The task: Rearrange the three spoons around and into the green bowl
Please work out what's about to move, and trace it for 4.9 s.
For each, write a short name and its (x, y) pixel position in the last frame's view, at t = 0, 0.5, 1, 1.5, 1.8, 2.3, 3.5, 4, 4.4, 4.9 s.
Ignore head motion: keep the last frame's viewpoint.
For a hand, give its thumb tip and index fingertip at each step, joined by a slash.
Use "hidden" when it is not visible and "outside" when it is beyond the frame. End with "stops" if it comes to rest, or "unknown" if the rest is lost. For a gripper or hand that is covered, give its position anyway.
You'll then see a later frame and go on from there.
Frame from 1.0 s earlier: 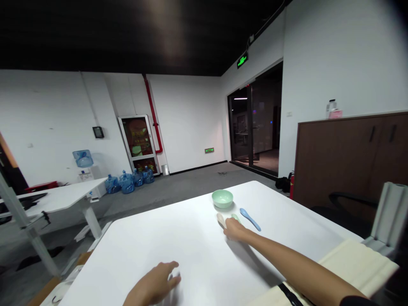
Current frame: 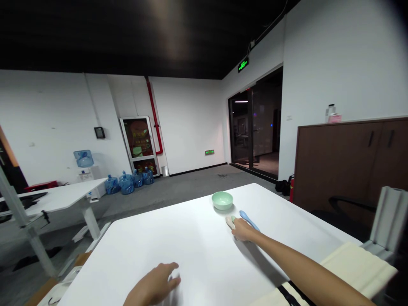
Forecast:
green spoon: (234, 219) (234, 219) (234, 219) (234, 219) (240, 225) (237, 218) (217, 231) stops

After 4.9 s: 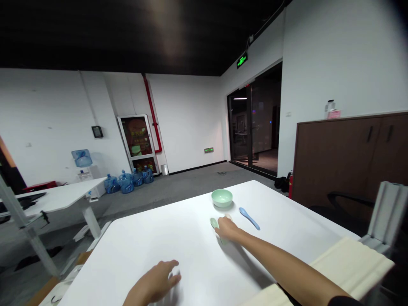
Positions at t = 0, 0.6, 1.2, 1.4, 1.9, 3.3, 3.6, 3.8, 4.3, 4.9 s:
beige spoon: (228, 217) (228, 217) (228, 217) (228, 217) (228, 217) (228, 217) (235, 224) (240, 211) (257, 210) (255, 210)
right hand: (217, 229)/(220, 230) (230, 221)/(229, 209) (234, 223)/(232, 210) (234, 223)/(232, 212) (234, 223)/(232, 213) (233, 224)/(236, 221) (235, 230)/(236, 225) (241, 217)/(243, 216) (258, 215)/(258, 214) (255, 214)/(256, 215)

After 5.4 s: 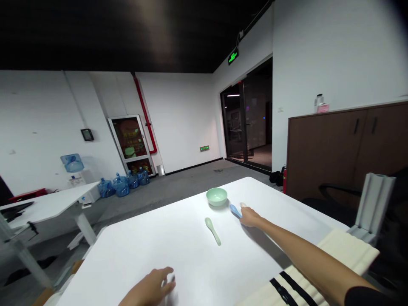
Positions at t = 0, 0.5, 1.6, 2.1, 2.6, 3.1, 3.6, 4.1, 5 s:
blue spoon: (238, 213) (233, 219) stops
right hand: (242, 221)/(241, 215) (238, 226)/(239, 222) (228, 223)/(228, 210) (230, 223)/(231, 217) (234, 206)/(237, 202) (247, 201)/(251, 202) (248, 209)/(255, 210) (253, 219)/(256, 214) (257, 222)/(256, 215)

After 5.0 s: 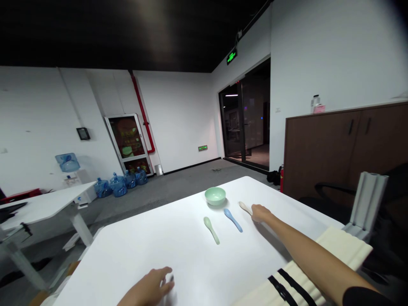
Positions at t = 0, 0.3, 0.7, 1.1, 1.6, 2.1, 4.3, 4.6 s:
beige spoon: (248, 210) (247, 209) (239, 210) (224, 215) (217, 217) (215, 222) (213, 226) (212, 227)
right hand: (255, 221)/(254, 214) (255, 218)/(254, 213) (246, 213)/(247, 210) (236, 218)/(236, 215) (228, 221)/(229, 219) (226, 223)/(226, 220) (222, 235)/(220, 229) (214, 231)/(214, 223)

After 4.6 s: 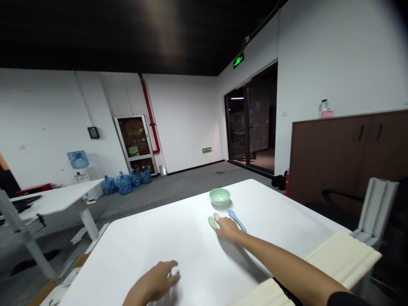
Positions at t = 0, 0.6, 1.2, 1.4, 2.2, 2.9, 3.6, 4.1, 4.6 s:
green spoon: (215, 226) (211, 222) (248, 210) (248, 212) stops
right hand: (218, 230)/(219, 223) (217, 226)/(220, 227) (254, 215)/(253, 215) (254, 217)/(253, 216) (251, 214)/(253, 215) (233, 216)/(234, 211) (233, 219)/(237, 220) (221, 227)/(227, 227) (226, 233)/(226, 231)

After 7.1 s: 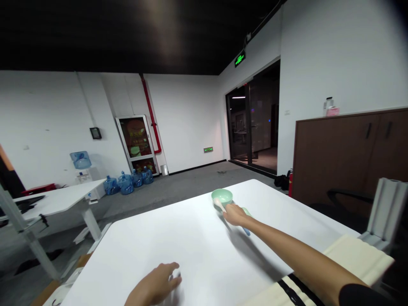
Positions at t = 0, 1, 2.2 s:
beige spoon: (222, 207) (218, 200) (224, 202)
right hand: (224, 213)/(228, 216) (221, 203)/(222, 203) (234, 216)/(235, 213)

